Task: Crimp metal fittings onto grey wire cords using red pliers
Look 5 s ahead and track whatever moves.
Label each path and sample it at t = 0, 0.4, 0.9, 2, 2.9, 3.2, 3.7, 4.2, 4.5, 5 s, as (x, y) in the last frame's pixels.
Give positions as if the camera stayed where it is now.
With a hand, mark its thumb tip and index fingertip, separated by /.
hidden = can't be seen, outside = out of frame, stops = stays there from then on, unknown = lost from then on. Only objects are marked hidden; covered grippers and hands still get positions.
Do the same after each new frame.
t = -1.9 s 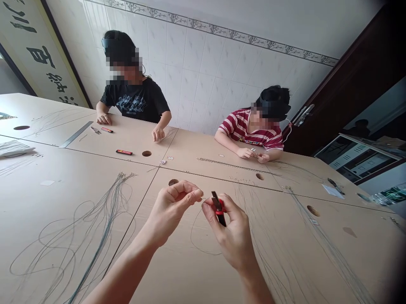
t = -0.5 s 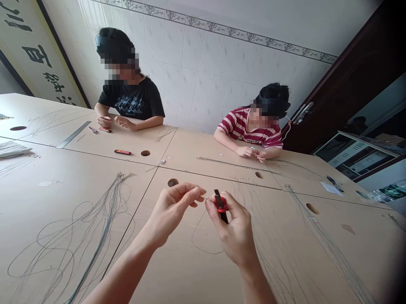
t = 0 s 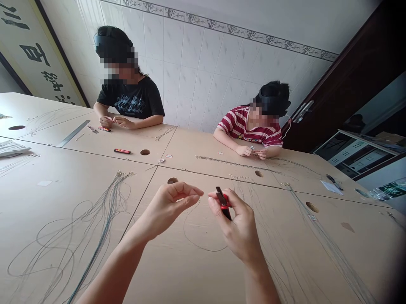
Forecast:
red-handled pliers: (223, 203) (213, 208) (214, 208) (222, 204) (223, 205) (225, 207) (219, 209) stops
grey wire cord with metal fitting: (187, 235) (186, 239) (185, 239) (191, 237) (192, 240) (192, 242) (190, 238) stops
left hand: (200, 196)/(200, 202) (200, 202)/(204, 207) (196, 206)/(195, 206) (202, 200)/(204, 206) (205, 203)/(206, 211) (204, 203)/(206, 209) (199, 198)/(198, 207) stops
right hand: (211, 200)/(210, 203) (205, 204)/(205, 211) (204, 205)/(209, 217) (210, 201)/(210, 209) (212, 202)/(214, 211) (213, 204)/(216, 211) (211, 206)/(211, 211) stops

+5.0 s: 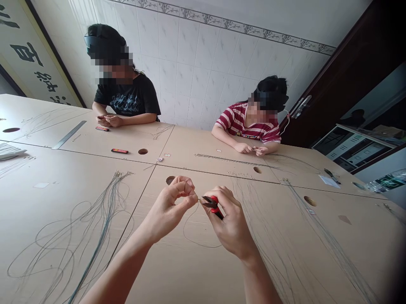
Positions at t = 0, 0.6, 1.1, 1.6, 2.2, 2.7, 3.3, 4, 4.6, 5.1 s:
red-handled pliers: (214, 206) (214, 205) (223, 199) (234, 187) (231, 200) (255, 187) (225, 196) (234, 199) (231, 198) (229, 198)
grey wire cord with metal fitting: (186, 235) (185, 235) (198, 238) (207, 187) (192, 195) (232, 202) (198, 186) (216, 187) stops
left hand: (196, 194)/(194, 206) (197, 192)/(194, 203) (208, 199)/(210, 212) (193, 197)/(182, 259) (139, 157)/(156, 150) (237, 217)/(242, 263) (142, 159)/(165, 149) (213, 173)/(223, 187) (210, 184)/(210, 192) (212, 184)/(209, 193)
right hand: (208, 204)/(207, 209) (207, 202)/(206, 207) (214, 195)/(215, 200) (222, 183)/(222, 192) (216, 195)/(220, 206) (240, 181)/(239, 189) (214, 191)/(216, 200) (222, 194)/(222, 196) (221, 191)/(221, 194) (220, 192)/(218, 195)

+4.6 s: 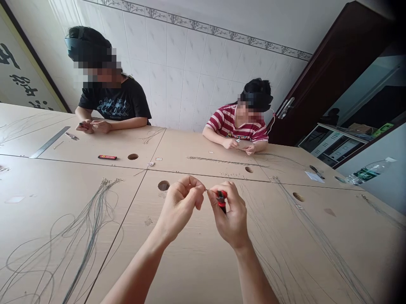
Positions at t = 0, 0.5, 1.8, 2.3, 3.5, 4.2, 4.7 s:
red-handled pliers: (221, 201) (219, 201) (215, 198) (213, 195) (211, 195) (215, 194) (215, 196)
grey wire cord with metal fitting: (206, 190) (205, 191) (191, 189) (190, 192) (193, 195) (191, 188) (195, 194)
left hand: (200, 188)/(200, 196) (202, 188)/(200, 198) (190, 185)/(187, 193) (185, 190)/(185, 197) (191, 190)/(190, 199) (188, 181)/(188, 178) (181, 170)/(184, 172)
right hand: (212, 194)/(211, 198) (211, 196)/(209, 198) (210, 195)/(205, 195) (214, 189)/(209, 192) (215, 186)/(211, 191) (224, 187)/(215, 190) (223, 190)/(216, 194)

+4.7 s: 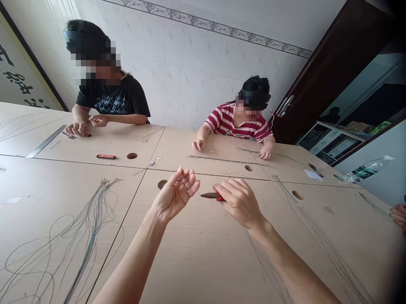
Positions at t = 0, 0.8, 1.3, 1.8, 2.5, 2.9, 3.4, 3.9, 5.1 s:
red-handled pliers: (216, 196) (215, 201) (214, 202) (218, 197) (202, 203) (208, 206) (210, 203) (215, 203) (212, 200)
grey wire cord with metal fitting: (195, 193) (194, 200) (193, 201) (183, 195) (186, 195) (191, 195) (188, 196) (197, 197) (193, 200)
left hand: (181, 169)/(184, 172) (187, 171)/(174, 183) (186, 172)/(173, 184) (172, 162)/(164, 178) (166, 165)/(160, 185) (169, 164)/(163, 179) (178, 175)/(181, 175) (197, 198)/(197, 200) (193, 198)/(190, 204)
right hand: (224, 190)/(217, 193) (229, 191)/(223, 199) (230, 192)/(222, 200) (210, 196)/(206, 196) (186, 200)/(188, 205) (199, 203)/(197, 205) (204, 201)/(202, 203) (203, 200)/(206, 207) (215, 191)/(209, 188)

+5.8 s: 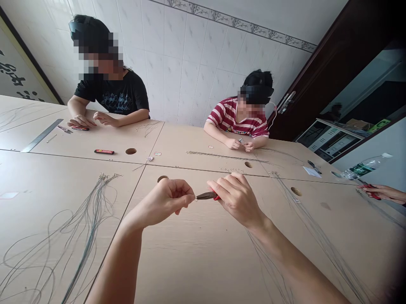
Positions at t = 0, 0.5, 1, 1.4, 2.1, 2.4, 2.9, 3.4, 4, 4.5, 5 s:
red-handled pliers: (212, 196) (215, 193) (214, 198) (219, 195) (215, 199) (215, 200) (215, 201) (238, 183) (209, 211) (219, 206) (220, 206)
grey wire cord with metal fitting: (195, 198) (193, 189) (191, 195) (202, 197) (200, 202) (199, 202) (200, 203) (178, 191) (196, 206) (203, 199) (203, 201)
left hand: (193, 198)/(191, 205) (185, 170)/(191, 178) (170, 161)/(160, 179) (202, 184)/(201, 201) (201, 191)/(189, 204) (200, 191)/(188, 205) (201, 193)/(189, 207) (180, 176)/(171, 192) (198, 186)/(190, 201) (198, 200)/(204, 200) (199, 202)/(200, 208)
right hand: (217, 186)/(208, 187) (218, 185)/(213, 187) (217, 188)/(214, 191) (227, 185)/(219, 190) (223, 187)/(217, 192) (223, 187)/(216, 192) (223, 189)/(215, 193) (231, 183)/(230, 186) (198, 203)/(199, 210) (207, 203)/(211, 210) (209, 202)/(209, 208)

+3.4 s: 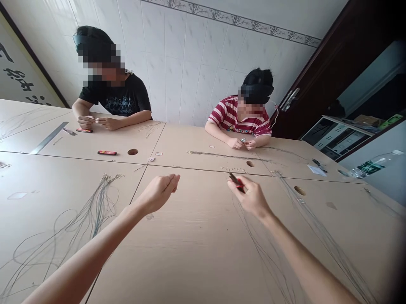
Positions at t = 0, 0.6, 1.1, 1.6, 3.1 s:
red-handled pliers: (237, 182) (207, 210) (217, 205) (218, 204) (224, 200)
grey wire cord with metal fitting: (176, 190) (194, 205) (200, 198) (201, 200) (204, 200)
left hand: (179, 175)/(170, 191) (196, 185)/(188, 200) (196, 199)/(202, 199) (197, 201)/(197, 207) (183, 185)/(191, 183)
right hand: (230, 182)/(229, 186) (196, 202)/(197, 209) (205, 202)/(209, 209) (206, 201)/(207, 207) (208, 201)/(213, 210)

